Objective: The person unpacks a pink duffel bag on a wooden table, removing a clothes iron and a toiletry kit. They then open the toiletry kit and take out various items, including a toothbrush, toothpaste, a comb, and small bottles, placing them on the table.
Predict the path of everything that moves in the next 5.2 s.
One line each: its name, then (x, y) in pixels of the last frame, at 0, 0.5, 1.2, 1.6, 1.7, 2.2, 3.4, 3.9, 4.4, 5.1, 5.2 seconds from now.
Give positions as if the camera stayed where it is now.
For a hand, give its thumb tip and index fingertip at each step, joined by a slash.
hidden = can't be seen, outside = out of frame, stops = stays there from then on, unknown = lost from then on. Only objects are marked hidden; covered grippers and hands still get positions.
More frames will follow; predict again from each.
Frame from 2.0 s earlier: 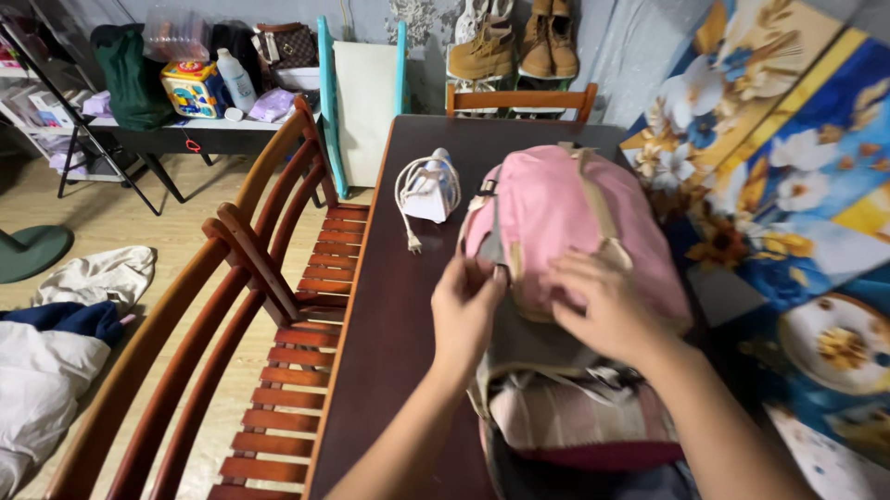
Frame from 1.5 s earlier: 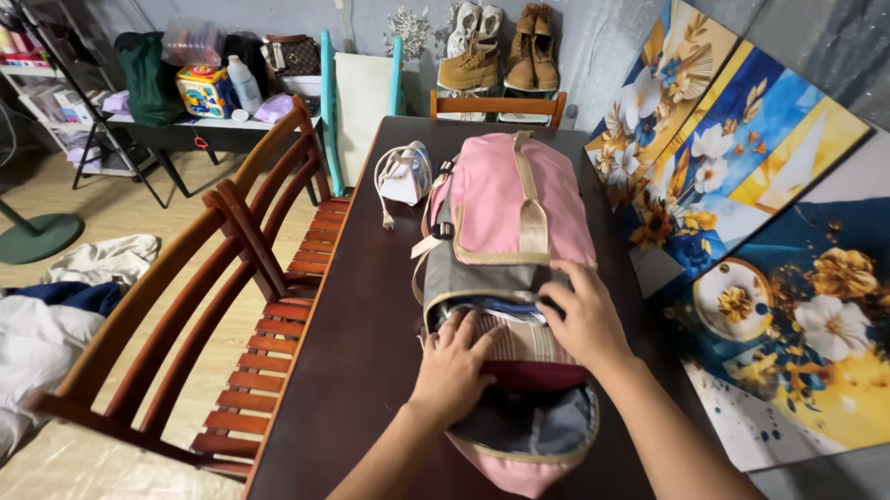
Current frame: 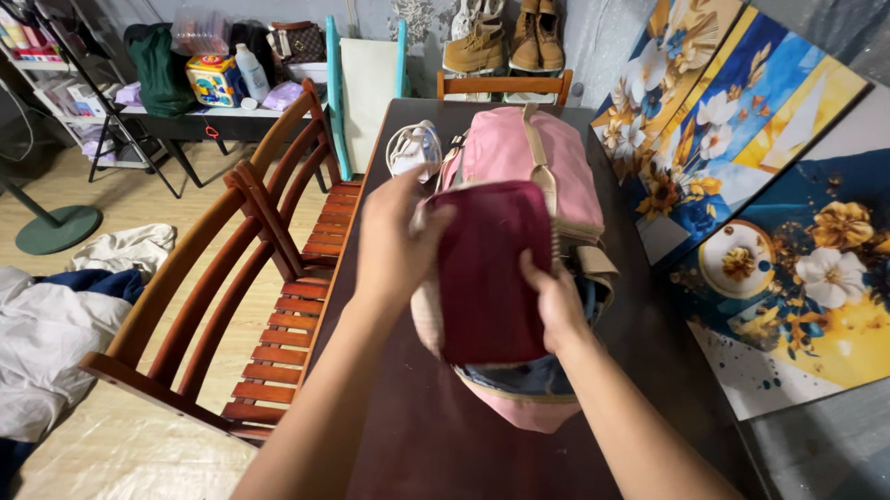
maroon striped toiletry kit: (487, 271) (426, 280) (370, 330) (366, 324) (369, 326) (374, 334) (390, 349) (396, 343) stops
left hand: (451, 216)/(425, 174) (393, 301)/(369, 276) (349, 343)/(320, 331) (408, 371)/(367, 322) (405, 368)/(378, 324) (322, 365)/(316, 331) (322, 310)/(326, 307) (317, 382)/(317, 375) (314, 357)/(310, 354) (314, 357)/(308, 356) (311, 350)/(306, 348)
right hand: (525, 252)/(519, 243) (456, 277)/(456, 268) (442, 312)/(444, 301) (439, 313)/(442, 300) (440, 315)/(441, 302) (423, 349)/(435, 314) (347, 306)/(336, 303) (353, 306)/(344, 308) (326, 351)/(329, 342) stops

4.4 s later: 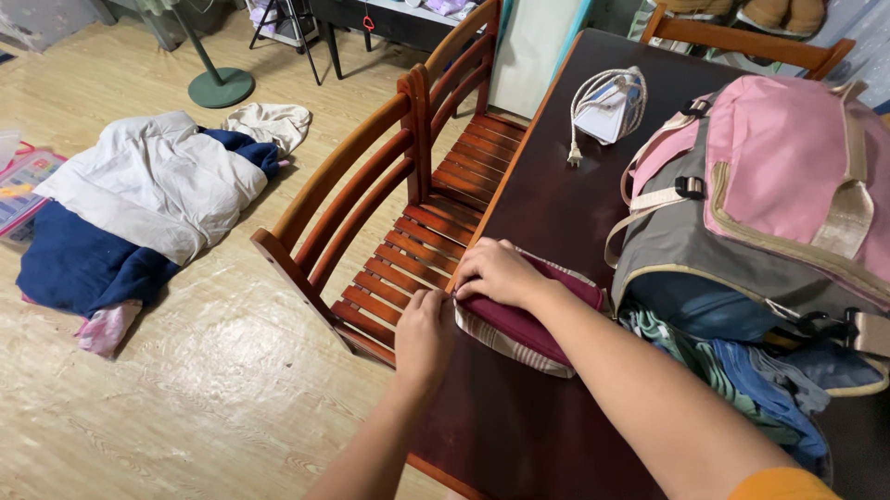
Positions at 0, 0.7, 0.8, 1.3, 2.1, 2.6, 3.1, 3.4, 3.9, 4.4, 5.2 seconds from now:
maroon striped toiletry kit: (528, 312) (529, 313) (528, 312) (532, 306) (506, 285) (516, 292) (510, 310) (508, 326) (505, 332) (515, 338) (517, 339)
left hand: (450, 302)/(446, 298) (449, 302)/(443, 298) (448, 294)/(442, 289) (467, 335)/(472, 315) (507, 350)/(504, 342) (516, 360)/(523, 337) (522, 370)/(519, 359) (540, 387)/(528, 382) (561, 384)/(553, 368) (561, 398)/(554, 382) (538, 240)/(538, 215)
right hand: (459, 298)/(462, 289) (458, 296)/(462, 290) (462, 300)/(462, 289) (464, 279)/(465, 277) (513, 352)/(505, 323) (536, 356)/(539, 345) (566, 355)/(577, 345) (574, 364)/(578, 351) (581, 384)/(584, 368) (604, 350)/(611, 345) (584, 292)/(583, 301)

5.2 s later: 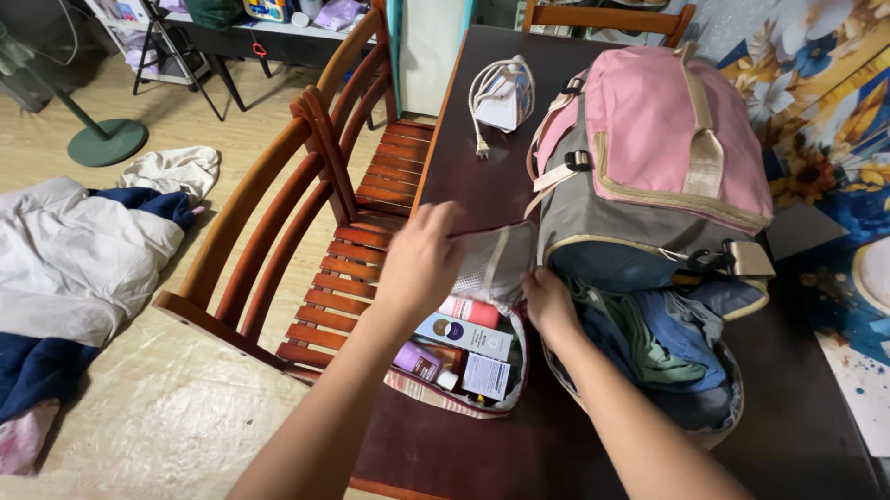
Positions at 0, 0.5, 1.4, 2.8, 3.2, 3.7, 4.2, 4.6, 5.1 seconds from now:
pink and gray duffel bag: (647, 222) (647, 222) (647, 222) (673, 237) (729, 244) (741, 241) (749, 244) (746, 237) (744, 238)
left hand: (456, 239)/(450, 214) (405, 295)/(386, 276) (511, 296)/(489, 237) (606, 243)/(591, 193) (653, 245)/(650, 196) (652, 246)/(668, 194) (632, 254)/(645, 213) (566, 288)/(574, 257) (440, 340)/(454, 311)
right hand: (522, 276)/(524, 284) (502, 276)/(521, 255) (652, 254)/(676, 223) (796, 293)/(796, 274) (862, 295)/(856, 293) (855, 307)/(874, 283) (876, 315)/(881, 300) (806, 286)/outside (504, 343)/(507, 314)

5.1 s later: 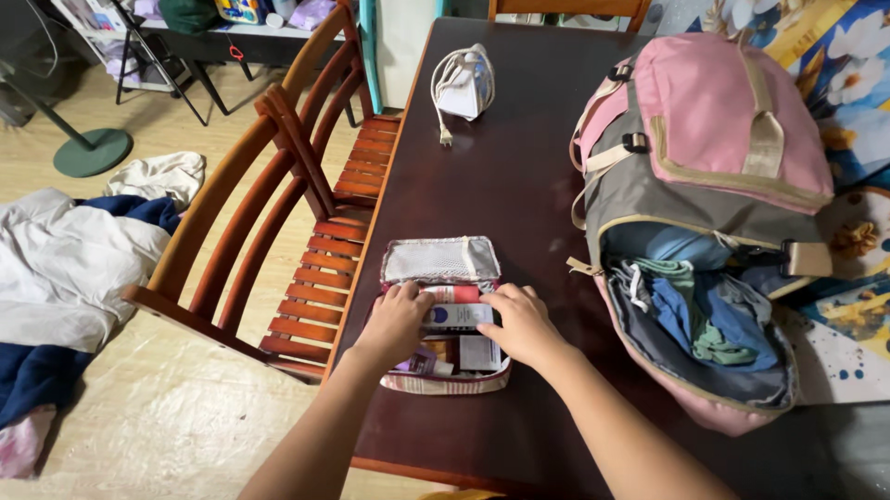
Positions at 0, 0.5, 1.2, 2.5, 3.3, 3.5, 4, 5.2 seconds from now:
long purple toothpaste box: (453, 317) (444, 301) (476, 268) (588, 385) (576, 371) (571, 372) (575, 385) (575, 385)
small blue box: (478, 353) (478, 353) (478, 353) (478, 353) (478, 353) (486, 350) (517, 321) (541, 310)
purple bottle with white cap: (417, 364) (417, 364) (417, 364) (417, 364) (417, 364) (417, 364) (417, 364) (430, 315)
left hand: (420, 327)/(432, 298) (436, 337)/(434, 284) (475, 305)/(474, 281) (592, 399)/(570, 348) (495, 344)/(492, 317) (486, 371)/(472, 326) (518, 351)/(507, 305) (460, 336)/(449, 299)
right hand: (481, 326)/(484, 297) (479, 269)/(485, 261) (487, 278)/(490, 266) (591, 387)/(586, 375) (569, 405)/(586, 355) (567, 406)/(582, 352) (545, 363)/(560, 312) (536, 330)/(550, 290)

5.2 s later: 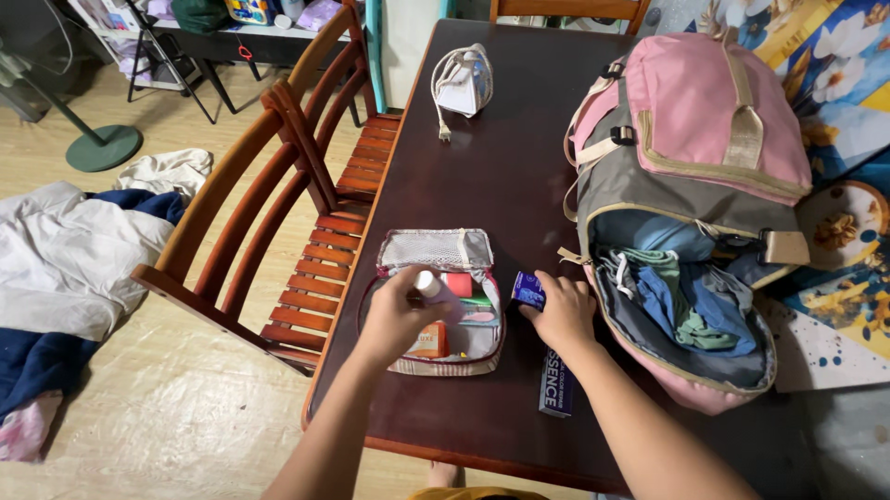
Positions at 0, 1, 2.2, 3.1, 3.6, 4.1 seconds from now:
small blue box: (528, 290) (545, 282) stops
purple bottle with white cap: (421, 289) (531, 320) (551, 332) (554, 342) (538, 350) (538, 350)
pink bottle with coral cap: (449, 285) (449, 285) (522, 278) (538, 304) (534, 310) (527, 309)
green comb: (466, 301) (466, 301) (466, 301) (466, 301) (453, 298) (447, 304)
left hand: (449, 309)/(439, 275) (538, 330)/(533, 308) (526, 283)/(508, 248) (549, 316)/(536, 285) (422, 313)/(426, 296) (413, 303)/(419, 310)
right hand: (525, 312)/(539, 274) (548, 331)/(564, 276) (546, 337)/(550, 314) (552, 348)/(557, 321) (541, 316)/(548, 293) (531, 296)/(530, 279)

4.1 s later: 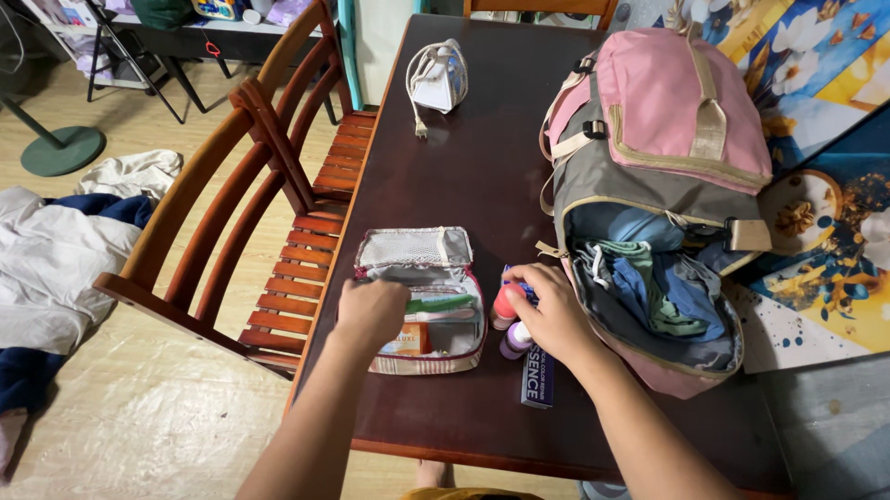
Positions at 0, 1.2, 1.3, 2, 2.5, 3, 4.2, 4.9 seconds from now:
green comb: (424, 303) (526, 260) (526, 261) (513, 269) (500, 267) (497, 270) hidden hidden
blue toothbrush pack: (438, 317) (437, 312) (440, 312) (369, 298) (471, 264) (496, 273) (586, 322) (581, 344)
orange soap packet: (403, 340) (403, 340) (403, 340) (403, 340) (403, 340) (403, 340) (521, 314) (545, 358)
left hand: (393, 303)/(399, 310) (431, 330)/(424, 298) (432, 328)/(426, 298) (402, 291)/(405, 284) (480, 272)/(459, 238) (454, 261)/(452, 263) (516, 321)/(508, 300) (534, 358)/(518, 338)
right hand: (509, 293)/(508, 276) (523, 284)/(522, 272) (522, 284)/(522, 274) (510, 282)/(511, 279) (501, 278)/(493, 270) (490, 307)/(495, 267) (565, 333)/(573, 302) (565, 354)/(583, 319)

